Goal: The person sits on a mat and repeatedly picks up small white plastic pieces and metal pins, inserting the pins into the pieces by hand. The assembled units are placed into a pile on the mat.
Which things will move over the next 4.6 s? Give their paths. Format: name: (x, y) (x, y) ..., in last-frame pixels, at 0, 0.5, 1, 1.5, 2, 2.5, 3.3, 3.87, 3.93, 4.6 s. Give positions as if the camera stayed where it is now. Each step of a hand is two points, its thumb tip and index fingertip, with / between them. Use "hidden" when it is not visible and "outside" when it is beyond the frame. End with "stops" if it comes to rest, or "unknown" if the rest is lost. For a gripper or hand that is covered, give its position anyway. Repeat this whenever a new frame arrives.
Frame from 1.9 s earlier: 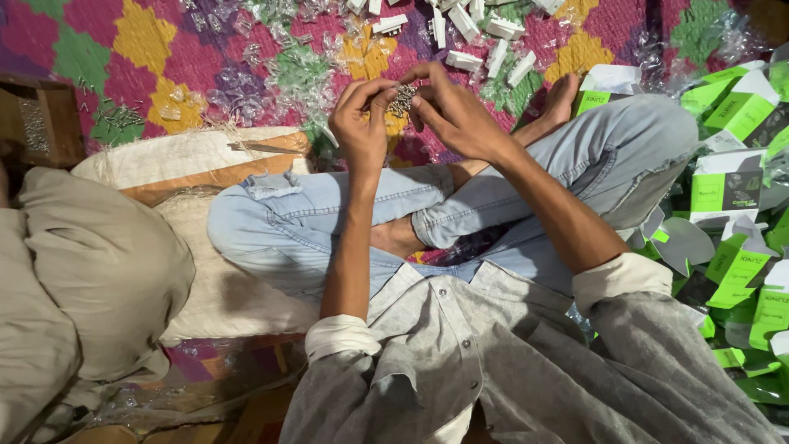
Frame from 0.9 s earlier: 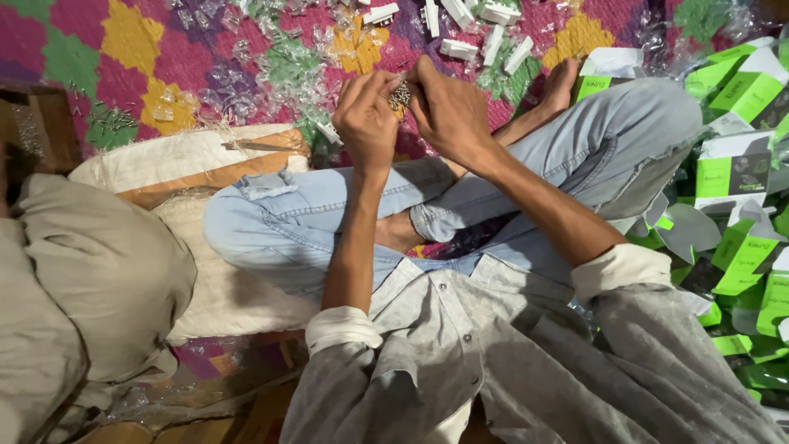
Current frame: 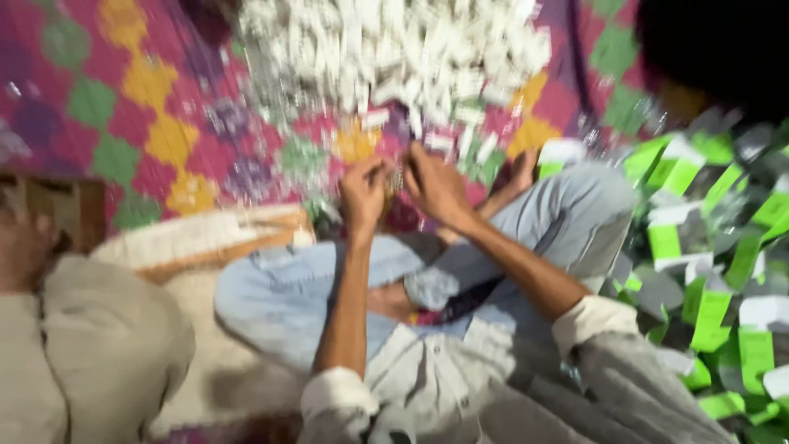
small clear plastic piece: (394, 168) (389, 159) (393, 153) (374, 168) stops
left hand: (388, 166)/(387, 156) (389, 156)/(386, 160) (389, 156)/(390, 157) (375, 166)/(376, 163) (380, 169)/(377, 165) (386, 171)/(389, 171) (381, 172)/(383, 175) (373, 171)/(374, 172) stops
right hand: (407, 169)/(409, 158) (397, 161)/(401, 153) (407, 159)/(411, 147) (414, 125)/(417, 127) (388, 167)/(388, 168) (393, 166)/(396, 163) (390, 161)/(385, 156) (381, 173)/(378, 167) (381, 173)/(379, 167) (384, 167)/(382, 168)

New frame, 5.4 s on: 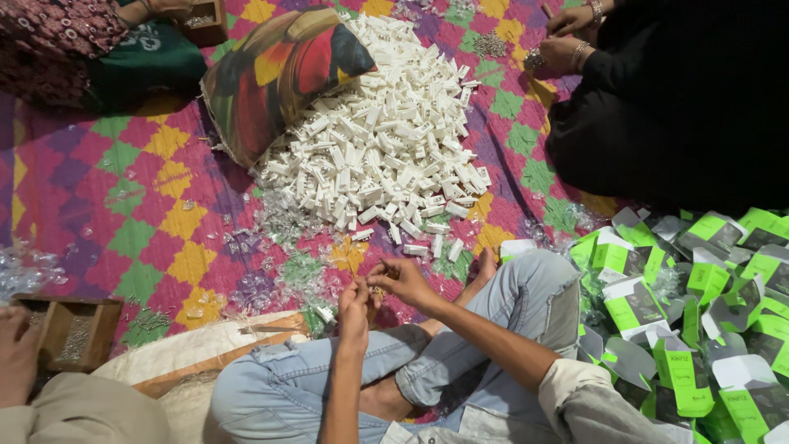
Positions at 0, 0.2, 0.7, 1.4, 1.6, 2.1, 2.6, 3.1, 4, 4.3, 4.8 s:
left hand: (361, 280)/(376, 275) (367, 279)/(370, 283) (364, 284)/(365, 286) (359, 286)/(364, 286) (359, 290)/(363, 287) (366, 282)/(372, 287) (360, 285)/(360, 290) (358, 285)/(363, 288) (360, 289)/(367, 293) stops

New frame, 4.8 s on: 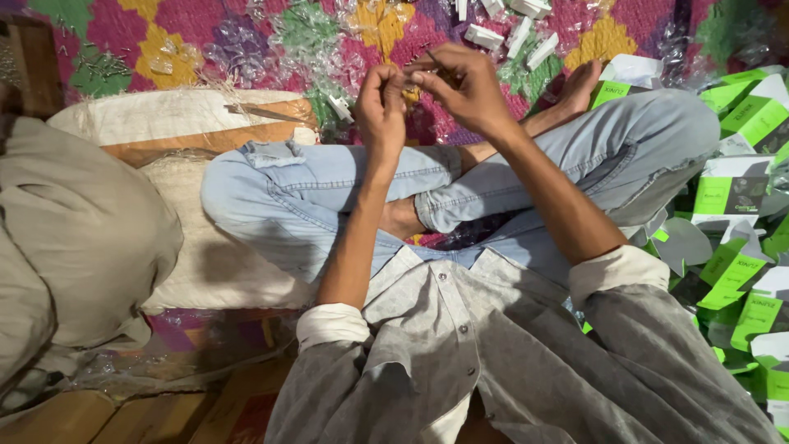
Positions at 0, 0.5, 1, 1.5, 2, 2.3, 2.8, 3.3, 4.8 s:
small clear plastic piece: (408, 78) (410, 77) (416, 77) (422, 76) (425, 72) (421, 70) (424, 73) (419, 78) (408, 59)
thin metal tool: (425, 63) (432, 55) (430, 55) (435, 51) (441, 47) (440, 47) (438, 49) (435, 56) (437, 41)
left hand: (400, 71)/(403, 80) (417, 75)/(411, 76) (413, 73)/(408, 79) (419, 73)/(413, 76) (422, 74)/(419, 70) (423, 76)/(418, 72) (421, 75)/(418, 72) (414, 76)/(412, 76) (410, 62)/(410, 58)
right hand: (414, 79)/(411, 65) (418, 81)/(427, 68) (420, 79)/(420, 64) (431, 71)/(436, 62) (442, 62)/(440, 60) (427, 68)/(434, 62) (434, 68)/(436, 62) (433, 75)/(435, 68) (418, 57)/(423, 52)

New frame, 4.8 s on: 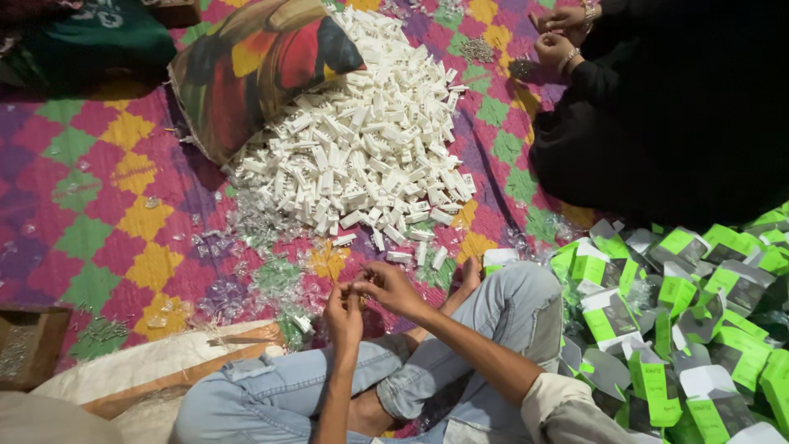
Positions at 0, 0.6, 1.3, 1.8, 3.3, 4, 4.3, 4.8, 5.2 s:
small clear plastic piece: (351, 287) (358, 282) (356, 288) (354, 290) (382, 289) hidden hidden hidden hidden
left hand: (354, 289)/(354, 287) (358, 288)/(358, 288) (357, 289)/(354, 290) (354, 292)/(354, 295) (344, 291)/(337, 286) (360, 285)/(355, 283) (355, 282)/(351, 282) (356, 282)/(351, 281) (332, 278)/(317, 269)
right hand: (358, 285)/(361, 281) (364, 279)/(366, 281) (363, 285)/(365, 288) (359, 289)/(364, 296) (390, 283)/(392, 281) (392, 327)/(392, 321) (398, 324)/(388, 320) (378, 312)/(389, 305) (376, 305)/(376, 294)

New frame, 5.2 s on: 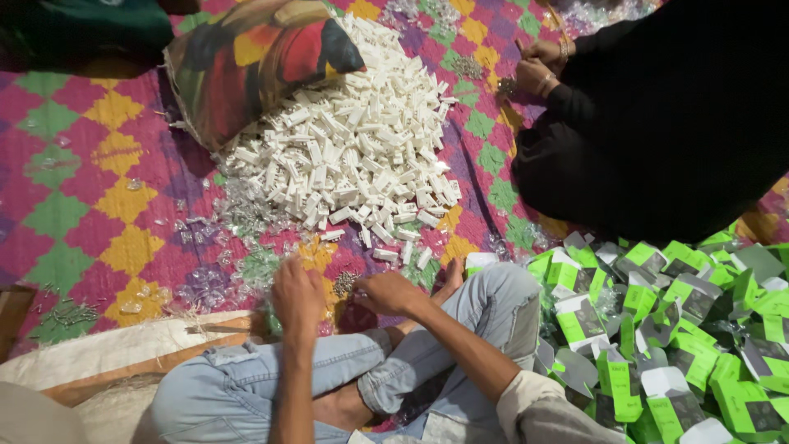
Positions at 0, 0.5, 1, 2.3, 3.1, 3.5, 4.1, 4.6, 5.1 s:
small clear plastic piece: hidden hidden hidden (233, 245) (211, 269) (229, 252) (294, 259) (343, 287) (346, 283)
left hand: (316, 272)/(300, 263) (261, 263)/(261, 266) (252, 262)/(253, 257) (249, 255)/(244, 243) (237, 264)/(237, 263) (235, 243)/(237, 243) (295, 260)/(293, 259) (340, 284)/(337, 283) (347, 284)/(343, 285)
right hand: (358, 302)/(358, 292) (356, 303)/(360, 292) (358, 305)/(360, 292) (358, 305)/(363, 293) (359, 306)/(360, 294) (357, 290)/(358, 282) (351, 283)/(356, 273) (348, 292)/(345, 288) (350, 281)/(357, 279)

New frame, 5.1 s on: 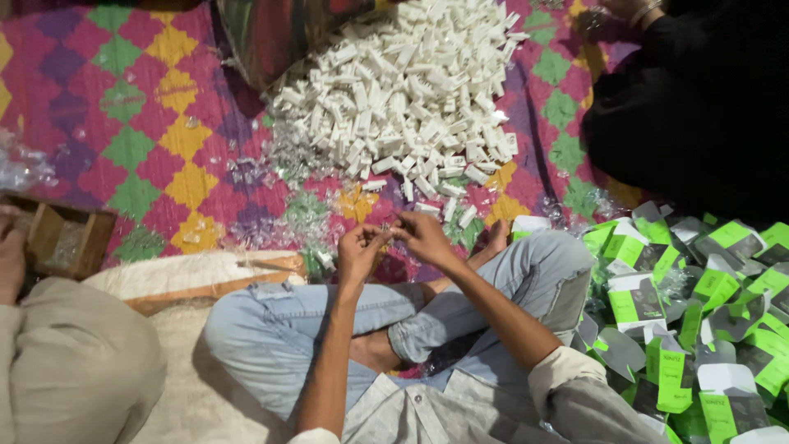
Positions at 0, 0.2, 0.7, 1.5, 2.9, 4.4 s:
small clear plastic piece: (386, 233) (387, 227) (386, 227) (379, 232) (398, 252) (377, 243)
left hand: (387, 234)/(383, 235) (386, 232)/(385, 227) (380, 229)/(383, 226) (373, 233)/(373, 228) (387, 247)/(392, 244) (366, 242)/(367, 238)
right hand: (390, 231)/(398, 230) (391, 225)/(396, 223) (387, 231)/(392, 223) (388, 239)/(384, 225) (421, 200)/(421, 198) (376, 241)/(385, 244)

